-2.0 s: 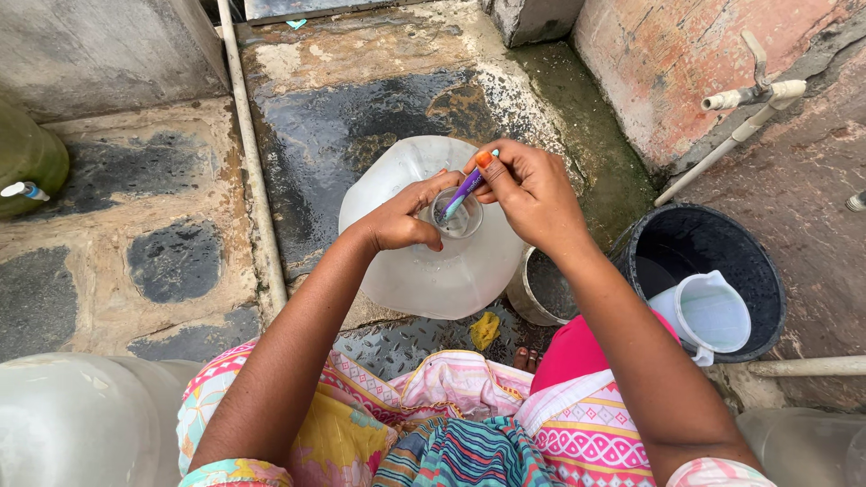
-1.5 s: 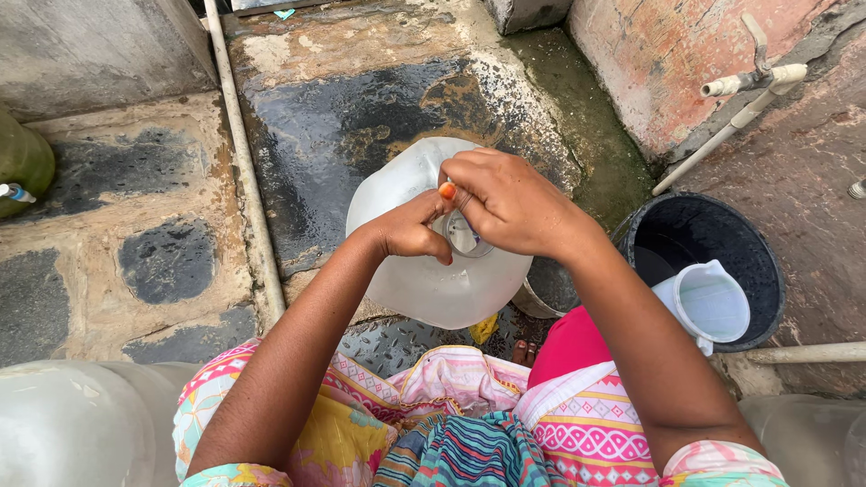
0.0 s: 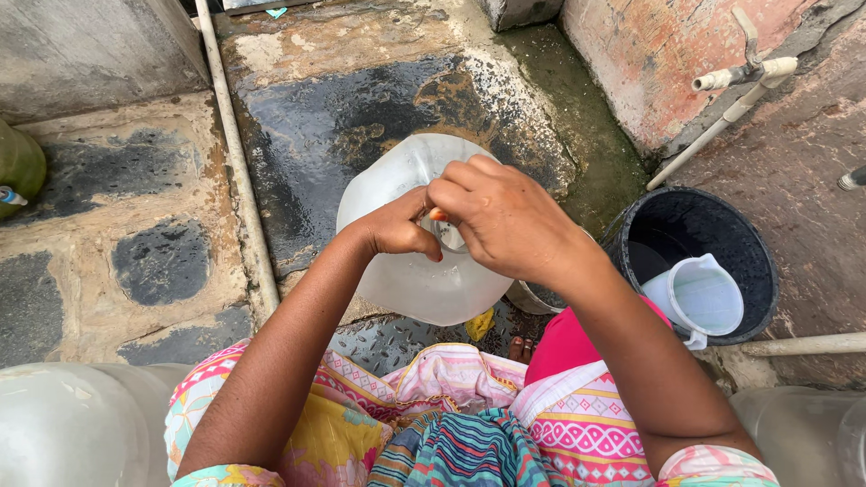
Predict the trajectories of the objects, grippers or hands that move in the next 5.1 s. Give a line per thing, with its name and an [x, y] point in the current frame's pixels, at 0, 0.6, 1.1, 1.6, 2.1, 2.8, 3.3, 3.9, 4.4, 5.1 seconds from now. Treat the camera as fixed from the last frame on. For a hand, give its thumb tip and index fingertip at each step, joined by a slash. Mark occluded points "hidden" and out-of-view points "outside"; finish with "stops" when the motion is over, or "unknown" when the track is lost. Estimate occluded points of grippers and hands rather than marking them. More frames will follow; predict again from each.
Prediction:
purple and light blue toothbrush: [438, 219] [455, 195] [470, 208] [440, 168] [448, 179] [458, 194] [445, 199] [460, 192] [456, 191] [467, 177]
large translucent plastic water jug: [430, 231] [426, 222] [440, 226] [446, 215] [417, 216] [418, 218] [417, 218] [421, 221] [420, 220] [416, 216]
left hand: [435, 258]/[464, 212] [441, 240]/[454, 185] [483, 252]/[457, 185] [469, 219]/[447, 165] [454, 226]/[447, 162] [458, 231]/[453, 171] [455, 231]/[451, 169] [462, 232]/[456, 170] [466, 226]/[453, 172] [452, 218]/[435, 166]
right hand: [451, 221]/[447, 210] [479, 138]/[467, 160] [452, 164]/[461, 179] [439, 170]/[442, 173] [473, 155]/[472, 153] [470, 159]/[463, 174] [435, 207]/[447, 196] [473, 141]/[468, 170] [468, 149]/[460, 167] [498, 128]/[482, 146]

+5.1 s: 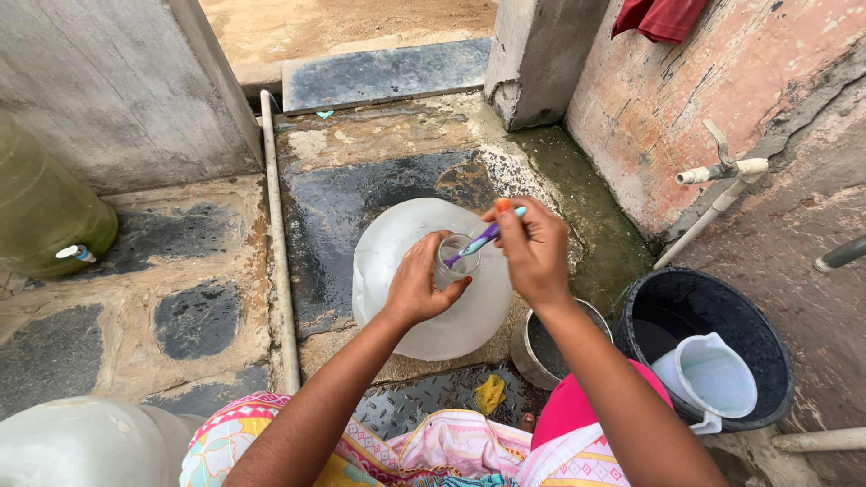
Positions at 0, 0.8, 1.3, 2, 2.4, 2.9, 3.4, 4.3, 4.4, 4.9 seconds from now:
purple and light blue toothbrush: [476, 245] [467, 255] [469, 252] [460, 262] [468, 255] [470, 248] [464, 254] [463, 246] [466, 248] [464, 254]
large translucent plastic water jug: [434, 279] [429, 279] [429, 278] [415, 290] stops
left hand: [465, 282]/[452, 237] [460, 281]/[444, 236] [469, 280]/[450, 236] [462, 301]/[465, 245] [469, 292]/[463, 241] [468, 284]/[456, 233] stops
right hand: [502, 207]/[490, 221] [489, 219]/[478, 232] [488, 218]/[480, 226] [468, 222]/[462, 241] [489, 214]/[480, 235] [496, 209]/[482, 220] [485, 214]/[476, 229] [488, 216]/[473, 226] [490, 219]/[477, 232] [487, 223]/[473, 237]

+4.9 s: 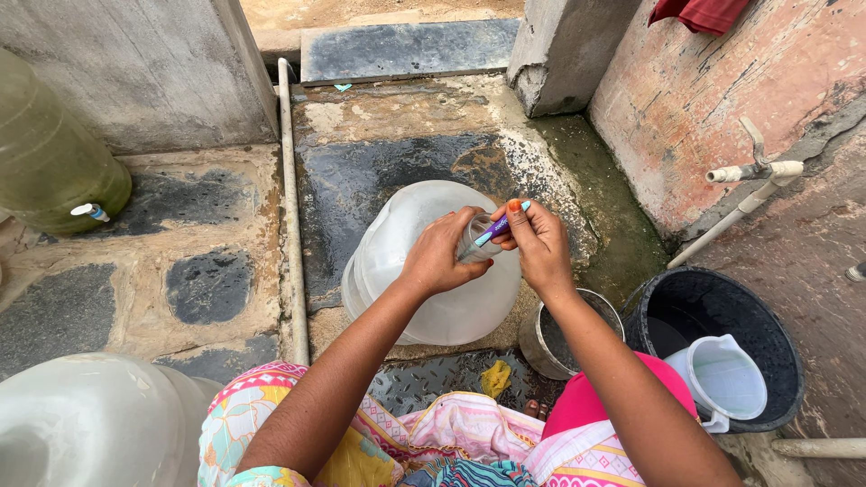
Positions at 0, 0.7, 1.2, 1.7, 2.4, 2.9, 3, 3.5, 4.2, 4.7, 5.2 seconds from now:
purple and light blue toothbrush: [487, 235] [490, 236] [495, 231] [507, 222] [507, 222] [527, 218] [548, 214] [552, 211] [495, 229] stops
left hand: [489, 266]/[480, 215] [491, 268]/[484, 217] [487, 267]/[479, 215] [486, 264]/[476, 213] [490, 275]/[487, 228] [498, 277]/[496, 227] [497, 276]/[496, 226] [497, 276]/[495, 227] [492, 272]/[488, 223] [490, 272]/[485, 221] [488, 270]/[480, 218]
right hand: [514, 205]/[497, 218] [511, 203]/[499, 214] [525, 198]/[507, 210] [542, 189]/[524, 201] [543, 186]/[524, 198] [569, 179]/[545, 194] [608, 169]/[577, 185] [604, 163]/[577, 183] [528, 193]/[512, 206] [524, 197]/[508, 207] [531, 201]/[514, 209]

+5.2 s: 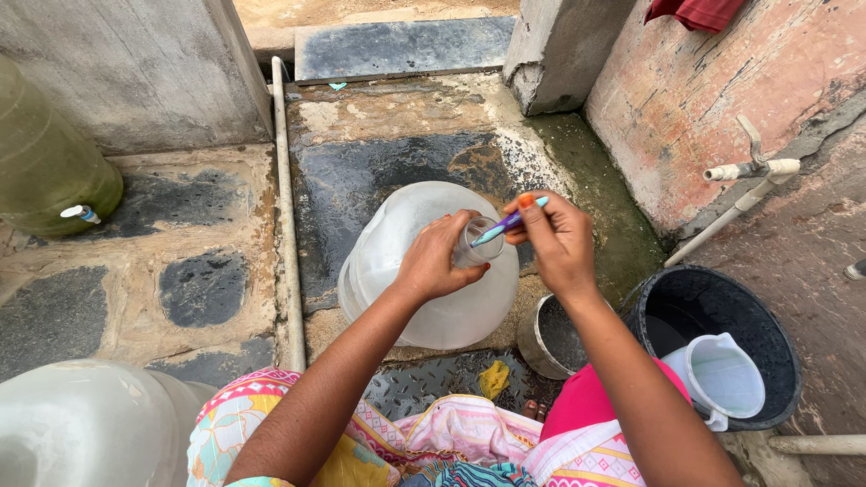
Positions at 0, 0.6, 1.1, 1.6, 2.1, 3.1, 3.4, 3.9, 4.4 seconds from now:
purple and light blue toothbrush: [494, 231] [490, 236] [491, 237] [485, 234] [484, 234] [489, 235] [533, 209] [527, 214] [531, 217]
right hand: [528, 201]/[511, 210] [514, 202]/[500, 213] [510, 203]/[497, 217] [504, 201]/[492, 213] [506, 199]/[490, 214] [516, 201]/[500, 209] [581, 171]/[558, 183] [573, 175]/[551, 187] [577, 185]/[557, 192]

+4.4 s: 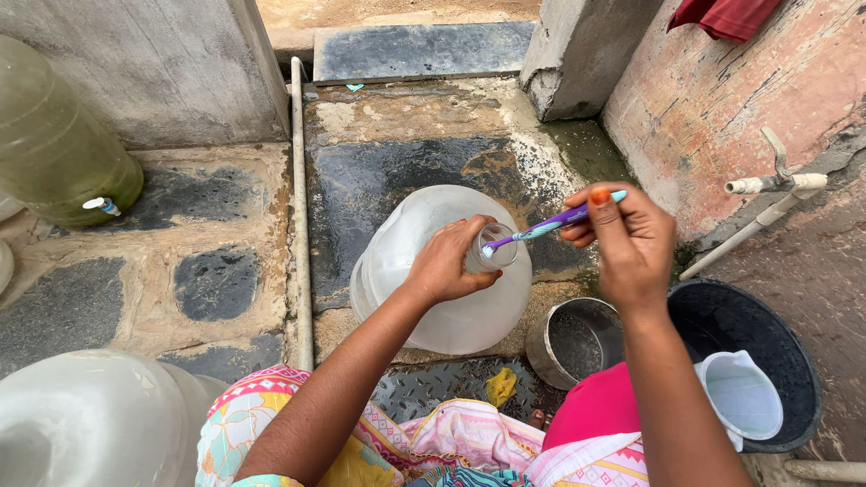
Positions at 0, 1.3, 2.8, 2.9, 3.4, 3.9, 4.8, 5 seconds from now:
purple and light blue toothbrush: [547, 227] [507, 237] [510, 245] [497, 250] [499, 248] [499, 246] [528, 237] [502, 242]
right hand: [595, 196]/[574, 202] [533, 203]/[519, 213] [532, 219]/[521, 225] [506, 219]/[499, 225] [521, 216]/[508, 222] [516, 216]/[504, 224] [569, 212]/[548, 222] [517, 208]/[504, 222]

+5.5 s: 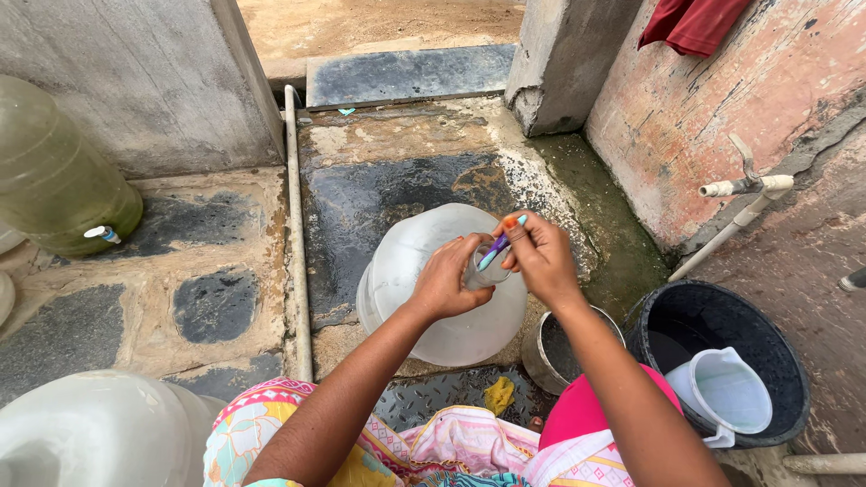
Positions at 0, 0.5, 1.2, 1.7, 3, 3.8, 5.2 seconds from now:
purple and light blue toothbrush: [491, 254] [490, 258] [531, 242] [497, 256] [510, 242] [495, 250] [496, 254]
left hand: [487, 292]/[491, 242] [505, 294]/[481, 236] [483, 292]/[484, 243] [484, 290]/[476, 240] [490, 282]/[464, 225] [488, 288]/[483, 238] [491, 290]/[488, 242]
right hand: [508, 220]/[497, 236] [504, 224]/[494, 238] [580, 207]/[557, 219] [531, 226]/[514, 235] [551, 214]/[528, 223] [523, 216]/[508, 227] [516, 227]/[503, 240]

